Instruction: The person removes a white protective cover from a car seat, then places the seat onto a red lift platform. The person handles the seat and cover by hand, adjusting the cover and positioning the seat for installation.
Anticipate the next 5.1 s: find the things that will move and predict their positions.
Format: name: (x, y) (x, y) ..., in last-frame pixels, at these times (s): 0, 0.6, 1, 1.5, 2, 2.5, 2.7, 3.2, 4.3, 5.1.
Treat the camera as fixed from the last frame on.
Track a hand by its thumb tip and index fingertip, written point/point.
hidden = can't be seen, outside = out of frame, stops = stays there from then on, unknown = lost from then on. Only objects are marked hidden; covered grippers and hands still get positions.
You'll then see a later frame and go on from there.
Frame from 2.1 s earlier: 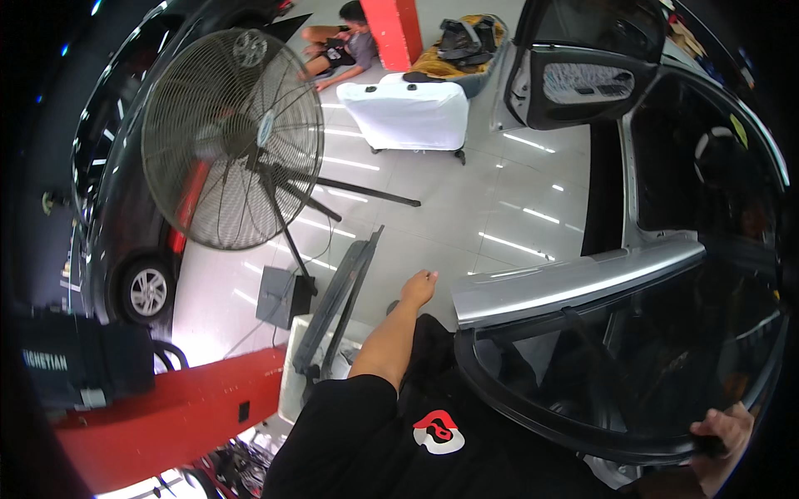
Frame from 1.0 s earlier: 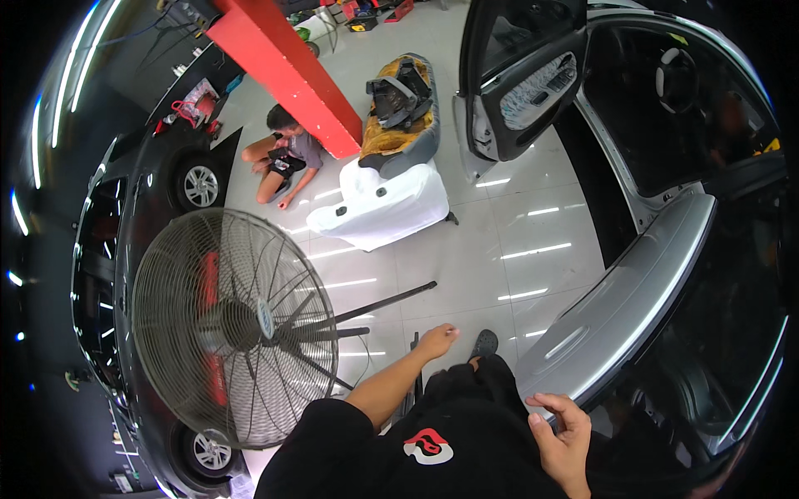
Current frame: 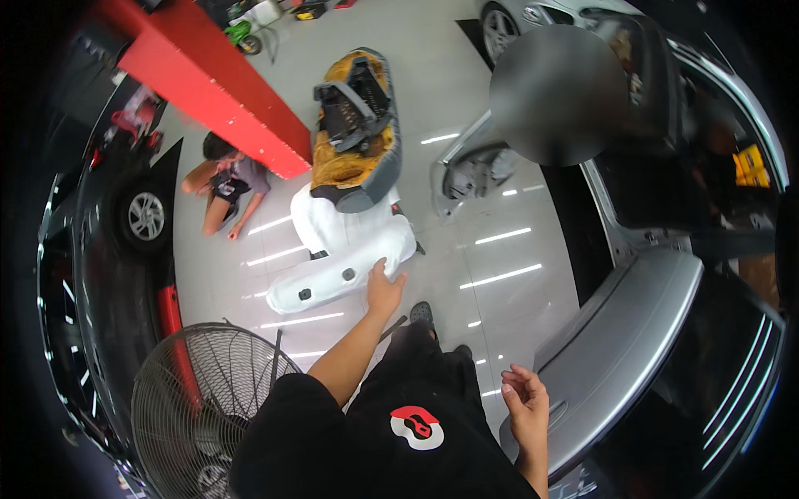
silver front car door: (512, 156) (512, 156) (546, 129) (564, 145) (590, 164) (588, 185) (581, 186) (603, 204) (530, 217) (549, 205)
left hand: (404, 275)/(382, 261) (357, 276)/(340, 301) (360, 261)/(368, 280) (358, 255)/(364, 261) (380, 239)/(389, 252) (504, 191)/(498, 189) (485, 184)/(478, 182) (393, 156)/(384, 159) outside/(562, 0) (635, 26)/(659, 35)
right hand: (504, 388)/(512, 369) (479, 247)/(504, 214) (462, 170)/(489, 141) (519, 176)/(569, 151) (595, 246)/(624, 236) (575, 260)/(601, 246) (548, 256)/(564, 256) (553, 270)/(544, 288) (455, 225)/(460, 247) (440, 158)/(418, 198)

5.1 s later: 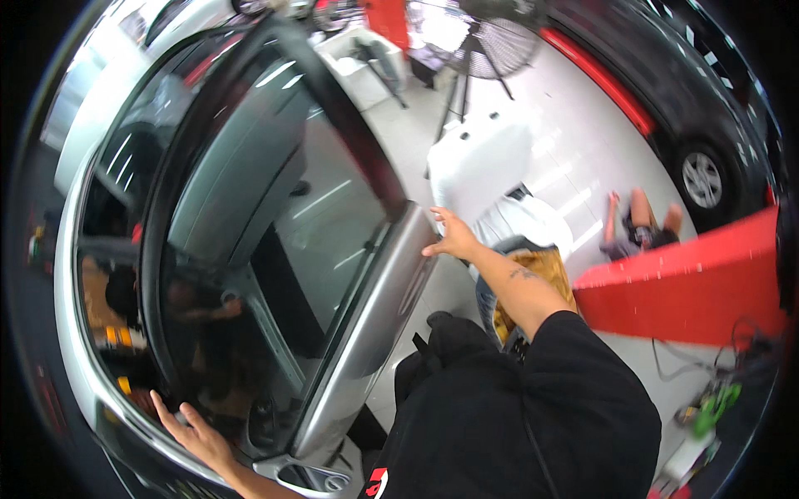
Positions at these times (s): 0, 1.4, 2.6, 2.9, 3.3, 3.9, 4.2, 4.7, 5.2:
silver front car door: (318, 287) (504, 355) stops
blue-gray seat side bolster with black plastic back: (561, 342) (561, 342) (553, 341) (554, 343) (556, 373) (537, 371) (531, 374) (539, 376) (548, 404)
blue-gray seat side bolster with black plastic back: (537, 378) (537, 378) (537, 378) (537, 378) (537, 378) (537, 378) (537, 378) (522, 407) (510, 413)
left hand: (179, 404)/(152, 393) (441, 344)/(437, 312) (517, 310)/(504, 313) (519, 320)/(516, 320) (526, 354)/(524, 349) (497, 361)/(489, 346) (490, 332)/(485, 313) (534, 377)/(541, 375) (543, 412)/(557, 409)
right hand: (424, 253)/(434, 210) (488, 441)/(493, 437) (500, 419)/(498, 418) (500, 427)/(501, 426) (497, 447)/(504, 445) (562, 401)/(548, 417) (563, 400)/(553, 410) (517, 388)/(522, 387) (525, 418)/(531, 416)

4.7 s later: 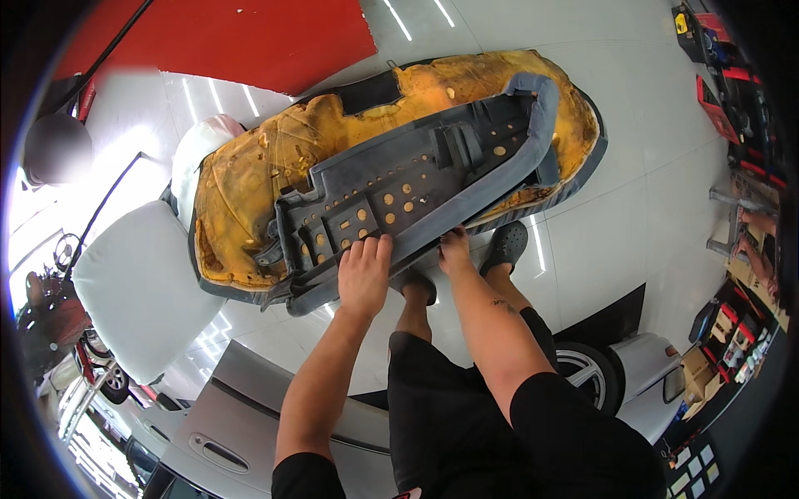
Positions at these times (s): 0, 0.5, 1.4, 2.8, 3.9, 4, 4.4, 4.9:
blue patterned bench seat cushion with yellow foam underside: (393, 168) (393, 168) (393, 168) (393, 168) (401, 181) (401, 184) (416, 168) (429, 144)
blue-gray seat side bolster with black plastic back: (418, 193) (512, 204) (593, 172) (579, 196) stops
blue-gray seat side bolster with black plastic back: (481, 218) (482, 258) (633, 217) (574, 272) stops
left hand: (381, 261)/(384, 238) (438, 314)/(449, 275) (507, 309)/(501, 267) (471, 278)/(455, 262) (337, 295)/(335, 278) (335, 299)/(330, 280) (354, 270)/(353, 242) (344, 241)/(332, 209)
right hand: (438, 228)/(442, 213) (493, 244)/(496, 226) (641, 242)/(661, 212) (576, 285)/(573, 283) (500, 213)/(504, 212) (505, 207)/(509, 208) (562, 155)/(564, 159) (574, 84)/(624, 101)

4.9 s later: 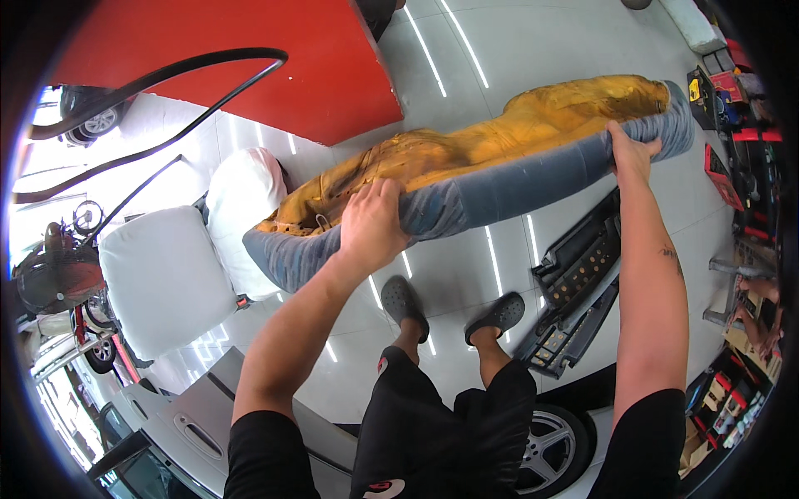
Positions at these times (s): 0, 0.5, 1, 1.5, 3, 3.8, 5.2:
blue patterned bench seat cushion with yellow foam underside: (474, 175) (444, 98) (440, 79) (446, 79) (445, 66) (447, 60) (496, 108)
left hand: (401, 228)/(400, 194) (350, 152)/(342, 102) (344, 128)/(342, 88) (342, 127)/(342, 85) (340, 115)/(335, 69) (358, 134)/(337, 72) (367, 368)/(348, 355)
right hand: (611, 125)/(650, 144) (498, 112)/(532, 71) (482, 287)/(516, 253) (503, 408)/(531, 379) (483, 332)/(497, 301) (487, 323)/(500, 292) (498, 327)/(517, 297)

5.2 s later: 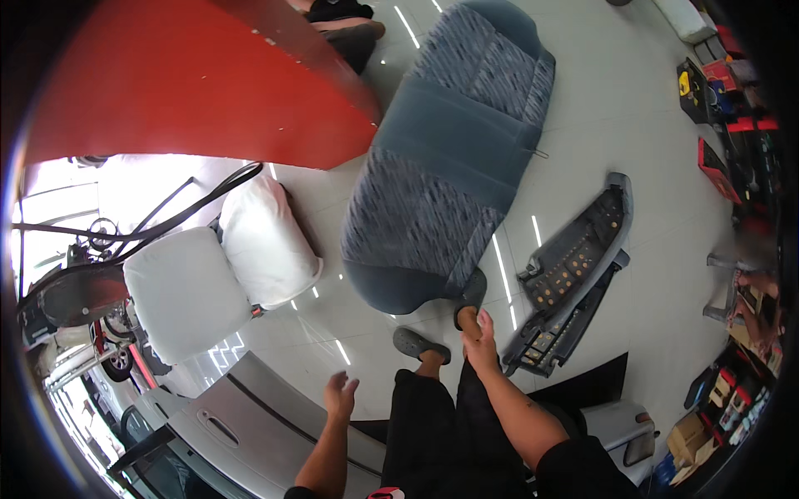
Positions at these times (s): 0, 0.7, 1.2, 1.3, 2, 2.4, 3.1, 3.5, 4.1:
blue patterned bench seat cushion with yellow foam underside: (452, 150) (452, 150) (452, 150) (455, 148) (467, 130) (471, 133) (482, 130) stops
left hand: (356, 367)/(342, 356) (377, 323)/(368, 316) (374, 300)/(359, 298) (374, 290)/(357, 291) (393, 260)/(374, 251) (397, 241)/(379, 232) (397, 359)/(387, 338) (383, 374)/(372, 359) (385, 375)/(376, 361)
right hand: (463, 335)/(482, 309) (483, 340)/(501, 323) (463, 383)/(473, 366) (468, 379)/(477, 364) (477, 371)/(482, 361) (475, 374)/(480, 364) (521, 340)/(539, 341) (543, 313)/(562, 311) (565, 298)/(561, 293)

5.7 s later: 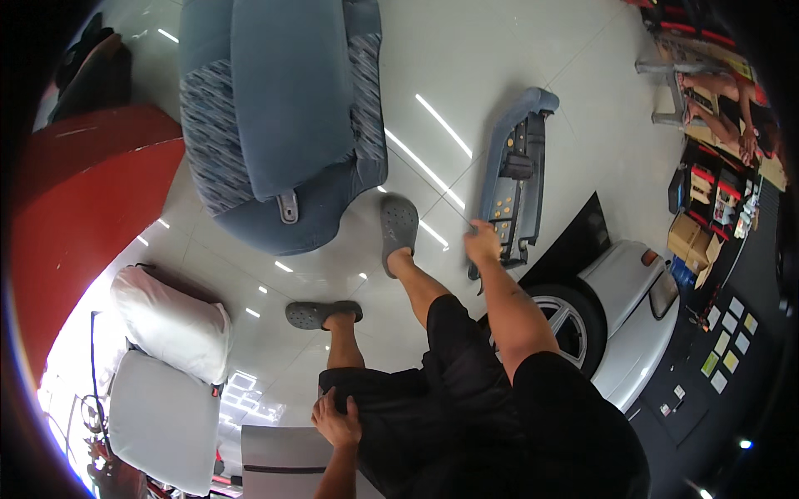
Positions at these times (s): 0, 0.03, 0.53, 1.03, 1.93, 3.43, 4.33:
blue-gray seat side bolster with black plastic back: (514, 181) (514, 181) (511, 170) (517, 187) (218, 89) (206, 131) (206, 131)
left hand: (351, 400)/(333, 389) (350, 400)/(332, 390) (337, 400)/(318, 388) (343, 396)/(324, 383) (361, 392)/(340, 381) (330, 399)/(319, 392) (204, 478)/(207, 484)
right hand: (456, 231)/(462, 215) (467, 237)/(473, 223) (478, 235)/(478, 214) (508, 228)/(530, 198) (258, 100)/(293, 30) (456, 257)/(433, 219) (221, 385)/(187, 345)

